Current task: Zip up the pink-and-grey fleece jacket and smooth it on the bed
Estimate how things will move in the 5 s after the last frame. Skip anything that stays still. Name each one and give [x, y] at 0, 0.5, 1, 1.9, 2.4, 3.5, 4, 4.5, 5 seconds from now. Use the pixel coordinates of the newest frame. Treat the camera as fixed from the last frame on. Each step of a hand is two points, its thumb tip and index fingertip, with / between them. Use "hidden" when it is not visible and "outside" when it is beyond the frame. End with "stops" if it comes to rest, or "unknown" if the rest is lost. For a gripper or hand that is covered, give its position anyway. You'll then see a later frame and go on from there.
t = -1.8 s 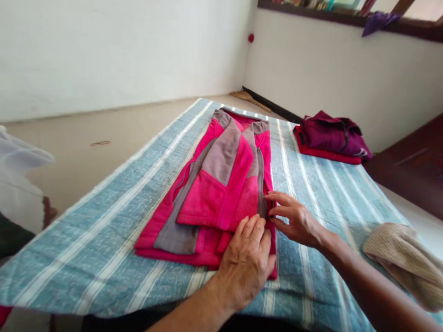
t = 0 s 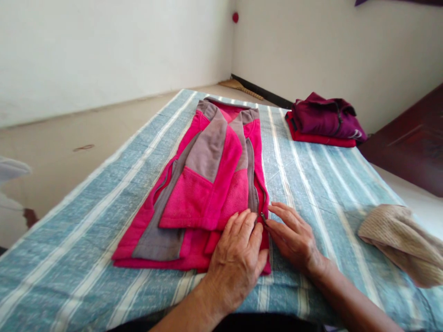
right hand: [274, 227]/[266, 226] [272, 229]/[264, 233] [269, 230]/[266, 234] [263, 216]/[259, 207] [261, 213]/[260, 217] [271, 219]/[264, 219] [262, 216]/[262, 221] [270, 216]/[269, 222] [265, 215]/[262, 220]

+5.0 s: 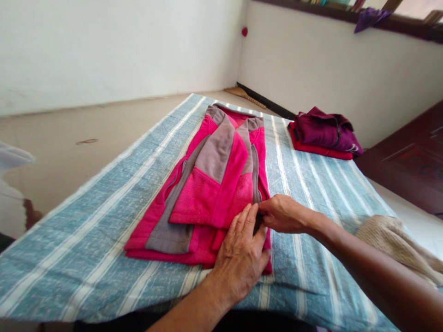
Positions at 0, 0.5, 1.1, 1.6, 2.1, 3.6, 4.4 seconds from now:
right hand: [268, 217]/[265, 222] [268, 218]/[266, 218] [268, 217]/[269, 220] [270, 216]/[268, 218] [267, 218]/[269, 224] [273, 224]/[273, 230] [270, 217]/[270, 221]

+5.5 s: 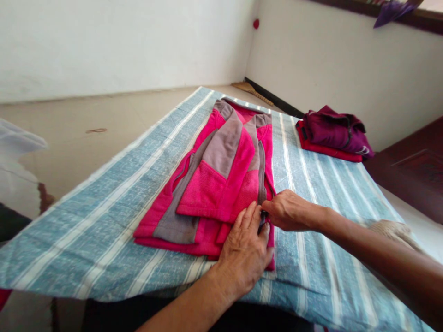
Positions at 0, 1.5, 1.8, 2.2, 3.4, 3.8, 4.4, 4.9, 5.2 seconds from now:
pink-and-grey fleece jacket: [223, 182] [225, 185] [225, 184] [226, 184] [226, 185] [226, 186] [231, 180] [230, 175] [229, 174]
left hand: [272, 247]/[269, 223] [274, 249]/[269, 225] [274, 251]/[269, 226] [274, 251]/[268, 226] [273, 248]/[270, 226] [276, 248]/[274, 229] [185, 163]/[186, 164] [184, 155]/[185, 165] [183, 155]/[185, 164]
right hand: [270, 213]/[271, 214] [274, 213]/[273, 217] [273, 213]/[273, 217] [269, 213]/[271, 215] [271, 211]/[275, 218] [266, 190]/[262, 191] [201, 197]/[199, 205] [206, 196]/[197, 203] [205, 198]/[197, 203]

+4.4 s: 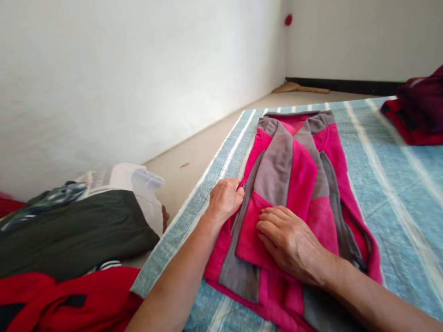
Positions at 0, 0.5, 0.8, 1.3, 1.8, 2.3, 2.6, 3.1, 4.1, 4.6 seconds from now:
pink-and-grey fleece jacket: [292, 207] [290, 201] stops
right hand: [261, 233]/[260, 241] [266, 232]/[258, 239] [266, 234]/[258, 239] [266, 234]/[258, 239] [266, 232]/[257, 238] [248, 195]/[244, 195] [249, 198]/[243, 192] [249, 199]/[245, 196] [249, 198]/[247, 196] [248, 197]/[249, 198]

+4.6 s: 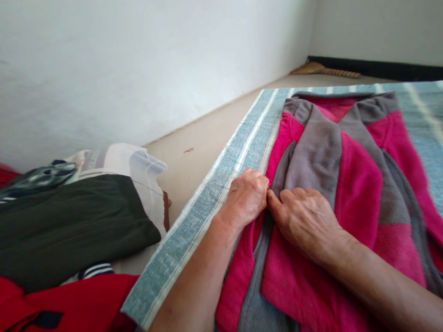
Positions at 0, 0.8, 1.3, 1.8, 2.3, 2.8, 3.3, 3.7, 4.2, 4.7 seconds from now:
left hand: [265, 186]/[263, 196] [263, 182]/[265, 194] [255, 192]/[257, 201] [247, 219]/[244, 228] [240, 242]/[247, 237] [247, 209]/[255, 200] [260, 186]/[265, 191] stops
right hand: [275, 203]/[272, 202] [276, 206]/[270, 202] [264, 226]/[269, 235] [259, 241]/[267, 254] [257, 244]/[260, 250] [257, 240]/[261, 246] [257, 238]/[267, 248] [275, 197]/[269, 193] [274, 204]/[269, 192] [271, 203]/[268, 194]

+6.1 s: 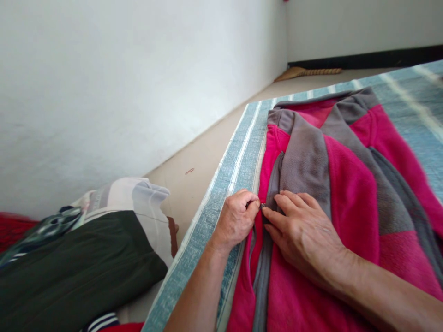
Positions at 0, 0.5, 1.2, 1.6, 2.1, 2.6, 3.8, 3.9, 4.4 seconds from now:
right hand: [267, 222]/[264, 217] [279, 234]/[264, 212] [276, 235]/[267, 212] [278, 234]/[266, 210] [279, 234]/[266, 211] [279, 234]/[266, 211] [278, 231]/[266, 212] stops

